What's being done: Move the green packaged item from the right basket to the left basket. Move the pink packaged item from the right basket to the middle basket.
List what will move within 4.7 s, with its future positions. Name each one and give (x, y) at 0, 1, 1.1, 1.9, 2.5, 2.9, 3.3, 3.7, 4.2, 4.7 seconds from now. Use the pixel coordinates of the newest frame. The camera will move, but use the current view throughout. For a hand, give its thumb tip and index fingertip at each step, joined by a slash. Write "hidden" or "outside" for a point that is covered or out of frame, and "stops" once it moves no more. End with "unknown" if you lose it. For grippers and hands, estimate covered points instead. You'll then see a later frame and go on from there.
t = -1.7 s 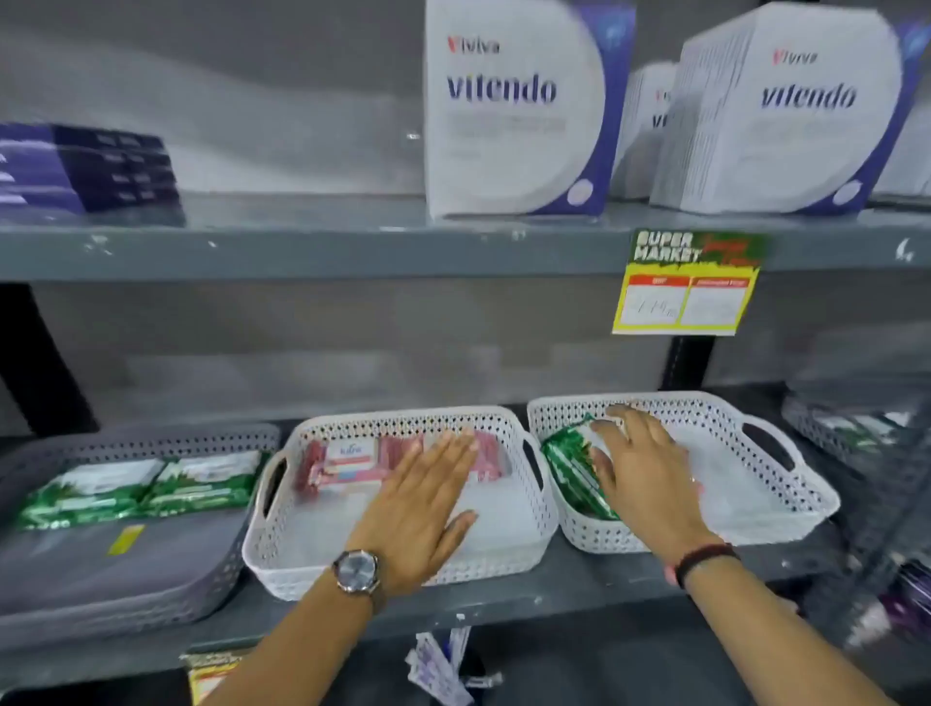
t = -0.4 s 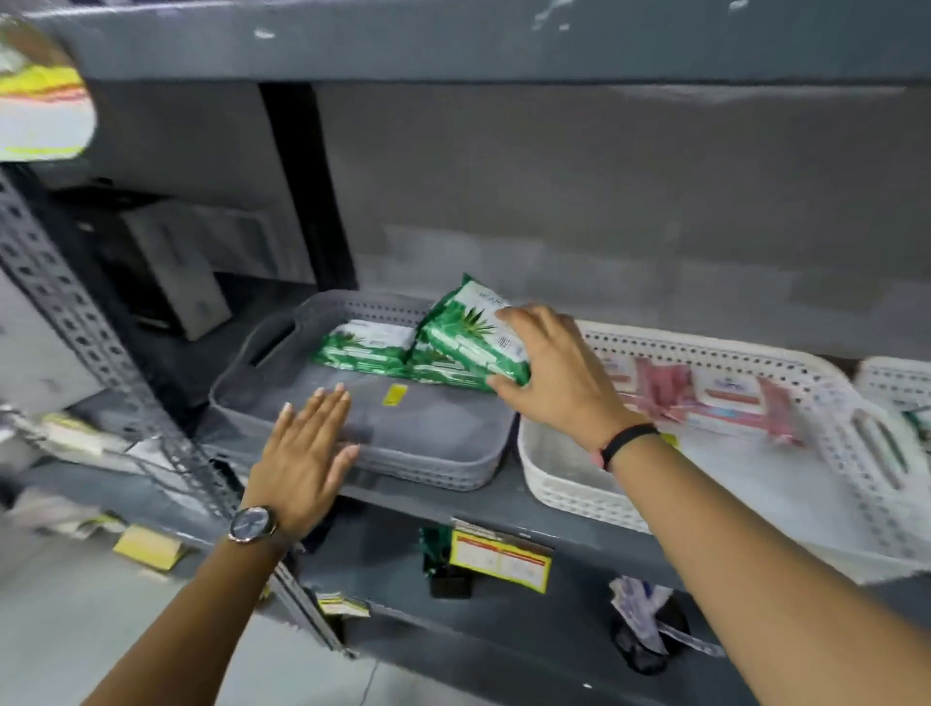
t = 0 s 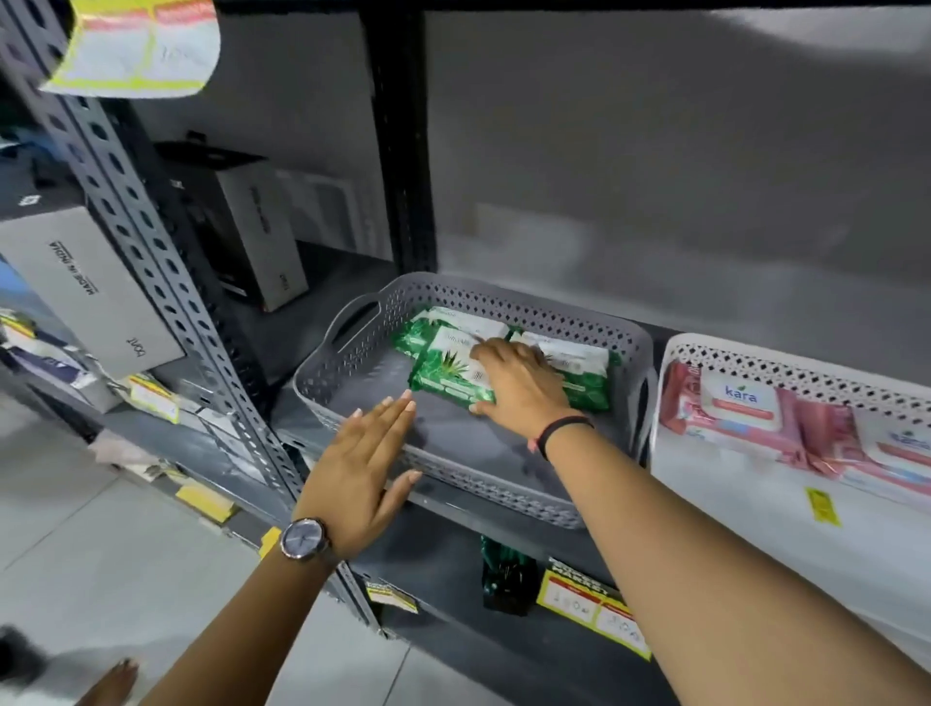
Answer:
green aloe wipes pack: outside outside outside outside (541, 406) stops
pink Kara wipes pack: hidden outside outside outside outside outside outside outside outside (746, 452)
left hand: (428, 450)/(408, 408) outside outside (714, 521)/(644, 455) (478, 474)/(454, 424) (704, 531)/(656, 452) outside/(854, 547) outside/(843, 552) (842, 590)/(747, 512) (791, 564)/(713, 501)
right hand: (471, 401)/(471, 346) outside outside outside (594, 400)/(566, 364) (825, 390)/(781, 345) outside outside outside (762, 508)/(771, 416)

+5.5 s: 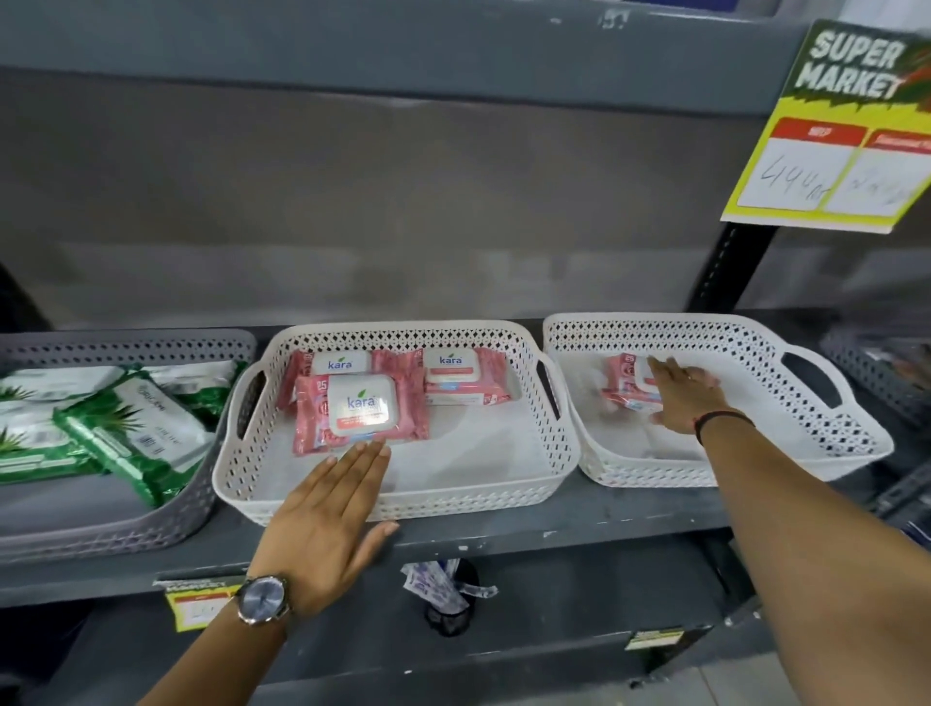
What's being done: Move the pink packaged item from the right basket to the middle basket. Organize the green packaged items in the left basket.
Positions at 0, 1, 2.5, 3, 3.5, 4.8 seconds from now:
green aloe wipes pack: (38, 441) (38, 441) (39, 439) (10, 457) (3, 457) outside
green aloe wipes pack: (140, 434) (140, 434) (128, 433) (133, 448) (137, 448) (129, 454)
pink Kara wipes pack: (655, 384) (648, 349) (445, 420) stops
left hand: (399, 498)/(368, 461) (398, 501)/(371, 469) (49, 462)/(45, 378) outside/(29, 396) (13, 479)/(35, 408) (250, 374)/(252, 323)
right hand: (651, 415)/(655, 354) (649, 373)/(661, 321) (90, 457)/(152, 391) (134, 473)/(121, 410) (98, 481)/(112, 413) (371, 333)/(368, 305)

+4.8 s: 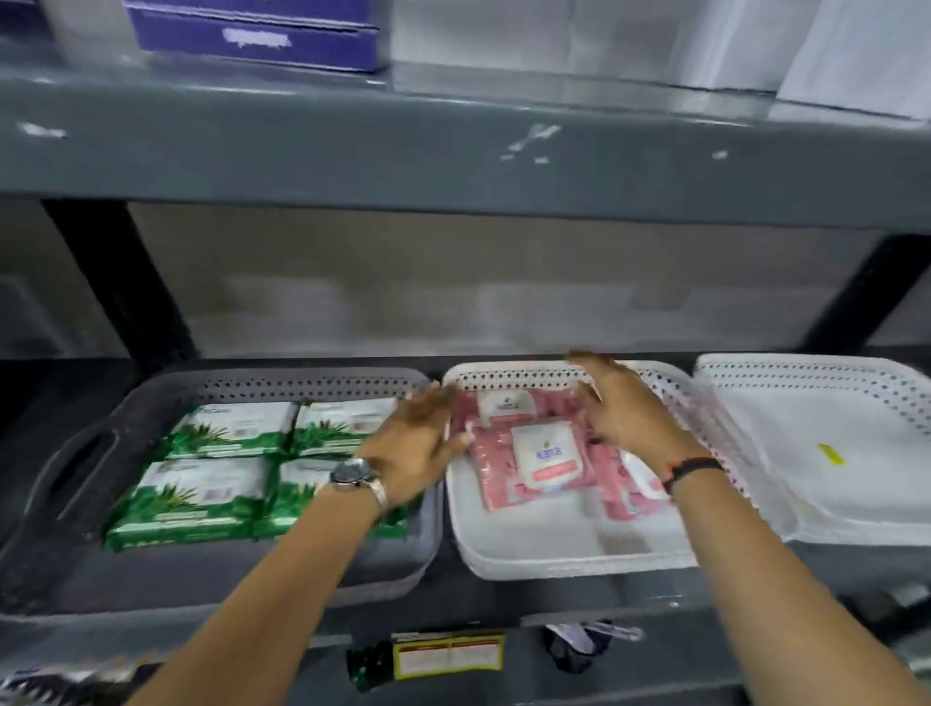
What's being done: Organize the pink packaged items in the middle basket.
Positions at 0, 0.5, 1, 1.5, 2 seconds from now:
pink Kara wipes pack: (534, 460) (536, 458) (518, 472) stops
pink Kara wipes pack: (647, 476) (654, 473) (633, 468) stops
left hand: (468, 425)/(458, 372) (539, 489)/(540, 415) (514, 496)/(523, 426) (517, 495)/(522, 424) (540, 413)/(518, 381)
right hand: (574, 384)/(562, 354) (664, 498)/(633, 427) (641, 492)/(621, 427) (636, 495)/(617, 429) (609, 413)/(610, 381)

